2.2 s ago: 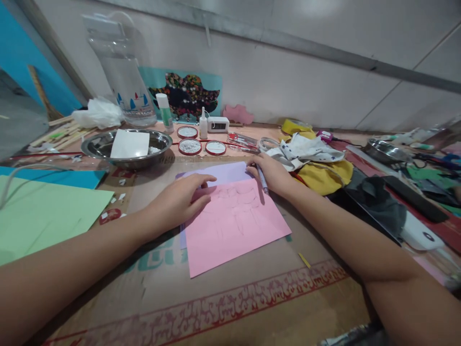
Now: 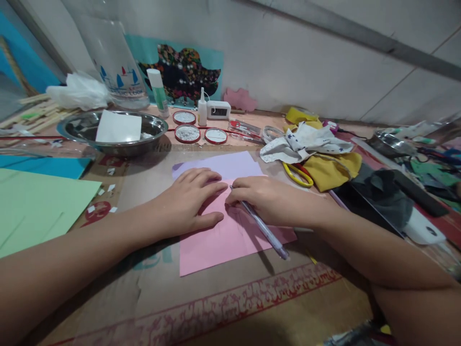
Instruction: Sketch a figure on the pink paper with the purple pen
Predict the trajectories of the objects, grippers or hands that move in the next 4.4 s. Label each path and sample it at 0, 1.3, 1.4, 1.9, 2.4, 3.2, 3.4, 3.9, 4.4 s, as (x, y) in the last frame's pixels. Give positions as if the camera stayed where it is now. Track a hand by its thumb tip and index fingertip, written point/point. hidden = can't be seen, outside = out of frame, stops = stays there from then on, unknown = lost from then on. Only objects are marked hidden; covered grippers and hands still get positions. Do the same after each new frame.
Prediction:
purple pen: (261, 225) (251, 219) (246, 218) (255, 222) (260, 227) (271, 176) (295, 164) (264, 178) (262, 178)
left hand: (220, 215)/(227, 188) (220, 216)/(225, 189) (221, 216)/(225, 189) (221, 216)/(224, 187) (221, 215)/(225, 186) (220, 214)/(222, 183) (220, 214)/(220, 180) stops
right hand: (239, 201)/(224, 209) (228, 196)/(220, 198) (228, 196)/(219, 199) (236, 197)/(224, 204) (240, 203)/(229, 208) (257, 167)/(252, 165) (253, 152)/(247, 166) (226, 181)/(241, 178) (228, 180)/(242, 183)

